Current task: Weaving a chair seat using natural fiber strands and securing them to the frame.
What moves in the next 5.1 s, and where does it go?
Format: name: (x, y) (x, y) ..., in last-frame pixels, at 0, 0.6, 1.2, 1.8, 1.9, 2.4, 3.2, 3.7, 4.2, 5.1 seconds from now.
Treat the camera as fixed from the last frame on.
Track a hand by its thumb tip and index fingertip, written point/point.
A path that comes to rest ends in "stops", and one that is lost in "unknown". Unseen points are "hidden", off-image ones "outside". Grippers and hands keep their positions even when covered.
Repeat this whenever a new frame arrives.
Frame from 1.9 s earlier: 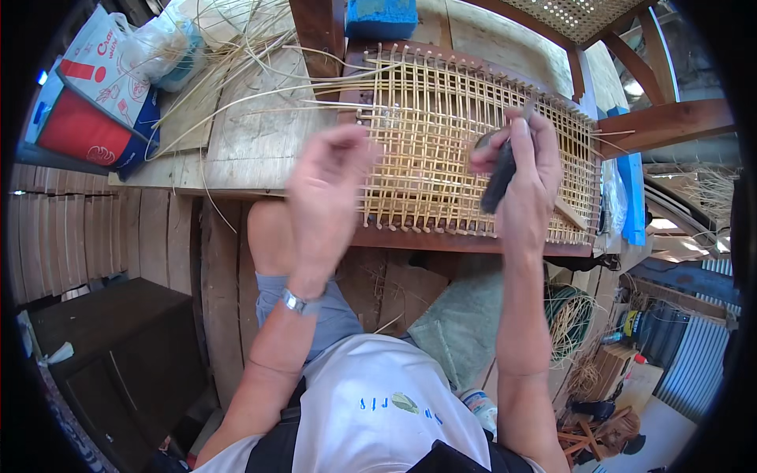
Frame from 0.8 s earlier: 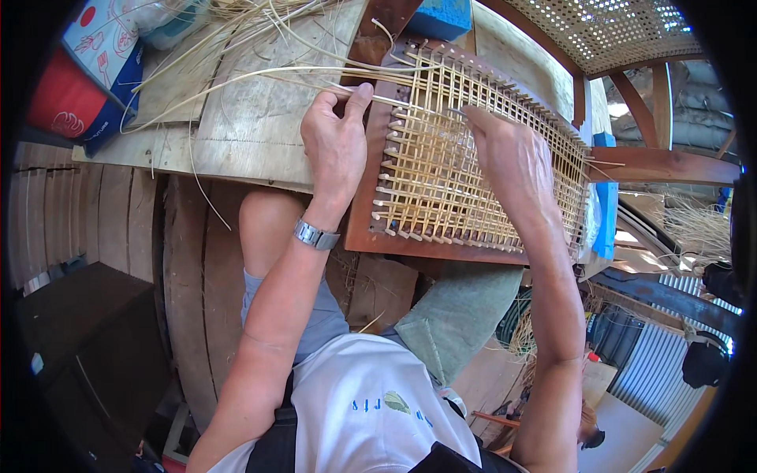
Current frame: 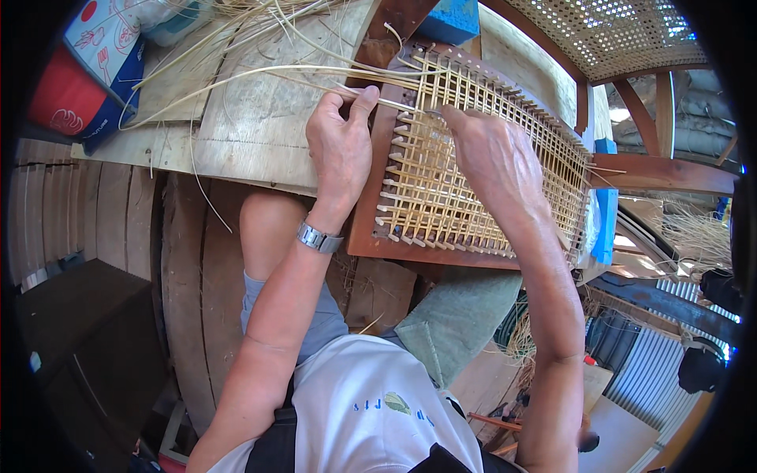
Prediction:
knife with dark wrapped handle: (436, 112) (474, 171) (446, 194) (464, 207) stops
black-handled scissors: hidden hidden hidden hidden hidden hidden (423, 237) (403, 193) (398, 190) (304, 120)
short rattan strand end: (358, 95) (358, 97) (361, 96) (350, 92) (346, 92) (348, 101) (350, 100) (352, 103) (354, 103) (217, 63)
left hand: (374, 88)/(367, 99) (370, 92)/(365, 100) (374, 100)/(373, 94) (367, 93)/(364, 93) (363, 94)/(362, 95) (369, 104)/(364, 107) (369, 102)/(367, 112) (369, 103)/(367, 114) (370, 105)/(368, 113) (229, 72)/(215, 52)
right hand: (462, 130)/(450, 116) (481, 190)/(477, 167) (443, 211)/(447, 176) (581, 247)/(581, 244) (575, 242)/(578, 238) (586, 274)/(585, 270) (428, 291)/(392, 305) (405, 219)/(375, 268) (389, 218)/(373, 263) (305, 159)/(340, 155)

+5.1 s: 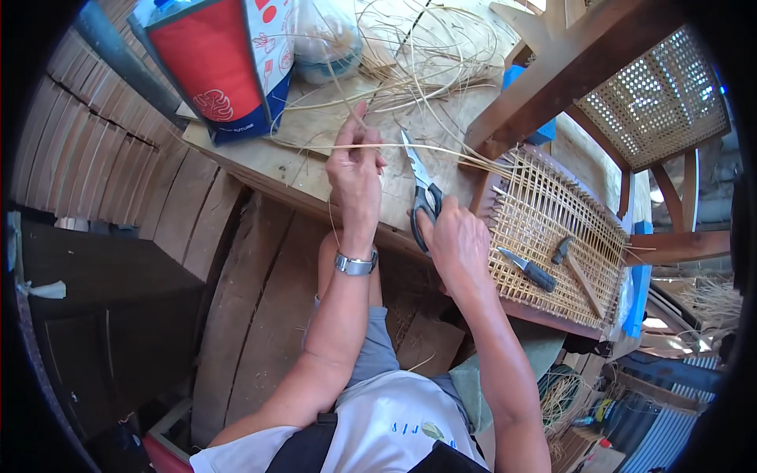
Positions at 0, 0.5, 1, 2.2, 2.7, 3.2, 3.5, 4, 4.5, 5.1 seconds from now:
short rattan strand end: (364, 118) (407, 217) hidden hidden hidden hidden hidden hidden hidden hidden
left hand: (378, 130)/(362, 108) (405, 237)/(406, 232) (461, 206)/(464, 196) (490, 187)/(496, 179) (475, 193)/(496, 182) (474, 187)/(493, 181) (469, 175)/(482, 168) (467, 178)/(476, 175) (487, 188)/(489, 181) (495, 214)/(491, 187)
right hand: (419, 213)/(445, 216) (450, 229)/(458, 217) (512, 194)/(511, 183) (506, 195)/(507, 186) (513, 193)/(514, 186) (509, 194)/(508, 184) (505, 188)/(504, 183) (503, 188)/(508, 183) (526, 176)/(524, 183) (624, 322)/(619, 321)

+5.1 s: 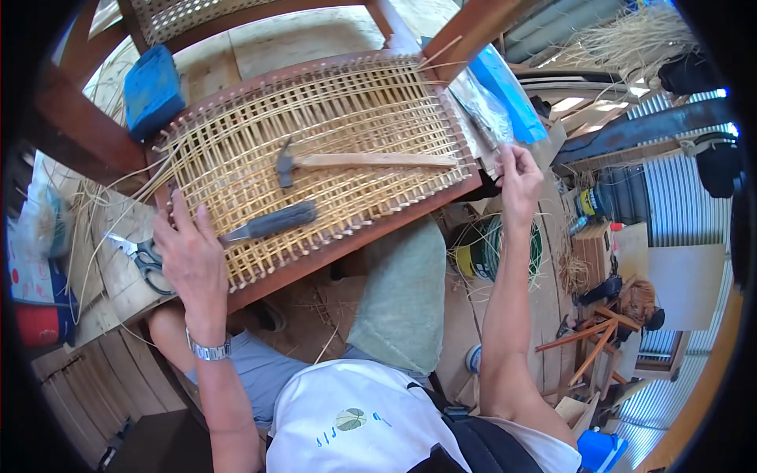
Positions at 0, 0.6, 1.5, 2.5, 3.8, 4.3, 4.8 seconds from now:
wooden-handled claw hammer: (349, 160) (349, 160) (349, 160) (349, 160) (324, 160) (198, 175) (178, 169)
left hand: (200, 210)/(178, 193) (186, 208)/(168, 193) (190, 211)/(172, 194) (210, 214)/(182, 202) stops
right hand: (502, 146)/(497, 148) (497, 111)/(496, 109) (500, 99)/(499, 98) (183, 178)/(177, 172) (379, 157)/(371, 136) (280, 179)/(249, 142) (251, 179)/(231, 147)

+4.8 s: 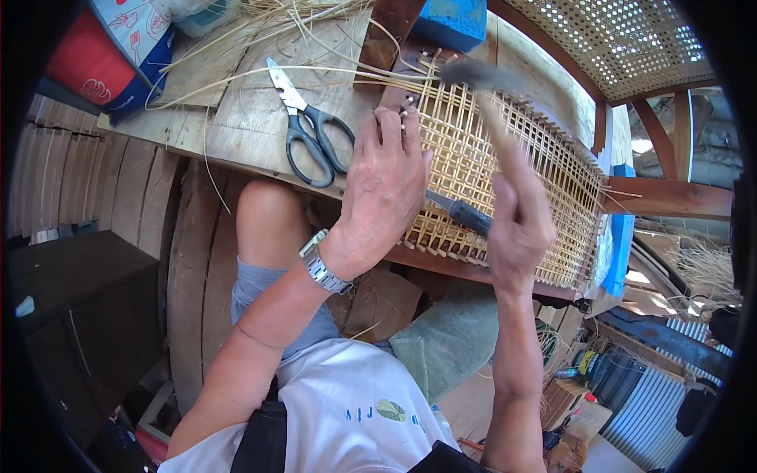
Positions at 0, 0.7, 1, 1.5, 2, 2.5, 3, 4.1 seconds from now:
wooden-handled claw hammer: (493, 121) (538, 169) (555, 258) (560, 274) (554, 263) (558, 253) stops
long loose rattan strand ends: (278, 67) (278, 67) (278, 67) (278, 67) (278, 67) (278, 67) (278, 67) (341, 71)
left hand: (420, 153)/(411, 110) (423, 154)/(415, 121) (408, 153)/(410, 121) (230, 201)/(237, 184) (233, 217)/(239, 200) (251, 201)/(256, 176) (464, 153)/(468, 124) (363, 92)/(351, 94)
right hand: (500, 177)/(514, 143) (532, 206)/(552, 177) (554, 273)/(566, 253) (559, 271)/(562, 249) (561, 256)/(562, 237) (579, 233)/(581, 221) (575, 198)/(583, 183) (485, 141)/(491, 114)

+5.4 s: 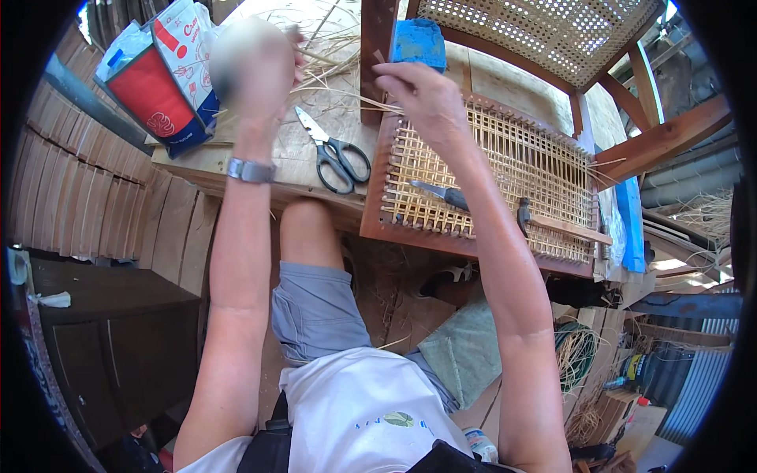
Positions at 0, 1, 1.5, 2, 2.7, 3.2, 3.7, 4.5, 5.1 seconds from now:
long loose rattan strand ends: (319, 59) (353, 100) (392, 63) (346, 86) (352, 84) (353, 80) (351, 86) (345, 77) (350, 78)
left hand: (297, 24)/(305, 47) (357, 101)/(359, 99) outside (388, 113)/(351, 93) (402, 106)/(367, 93) (406, 103)/(363, 90) (398, 107)/(377, 95) (398, 103)/(360, 88) (403, 100)/(358, 91)
right hand: (386, 85)/(383, 73) (397, 113)/(395, 102) (392, 101)/(395, 95) (392, 92)/(392, 86) (434, 143)/(441, 118) (453, 147)/(467, 122) (433, 139)/(440, 120) (477, 139)/(497, 122) (536, 161)/(549, 148)

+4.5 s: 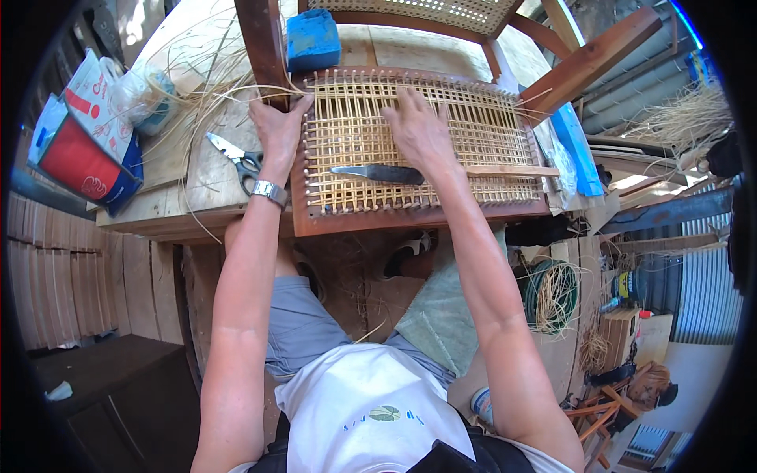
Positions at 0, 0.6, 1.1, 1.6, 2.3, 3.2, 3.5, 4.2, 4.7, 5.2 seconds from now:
long loose rattan strand ends: (254, 88) (259, 87) (253, 86) (242, 81) (233, 76) hidden hidden hidden hidden hidden
long single rattan strand: hidden hidden hidden hidden hidden hidden (576, 306) (550, 327) (462, 351) (432, 343)
left hand: (307, 98)/(269, 95) (311, 94)/(268, 97) (309, 93)/(259, 97) (294, 88)/(241, 91) (144, 98)/(162, 104) (228, 272)/(217, 262) (225, 268)/(213, 258) (249, 265)/(223, 251) (473, 339)/(468, 352) (333, 285)/(333, 269)
right hand: (392, 111)/(409, 89) (460, 117)/(471, 100) (473, 116)/(484, 102) (489, 174)/(492, 153) (498, 223)/(504, 199) (569, 333)/(569, 326) (580, 309)/(577, 308) (546, 332)/(547, 329) (452, 369)/(455, 358) (489, 369)/(484, 367)

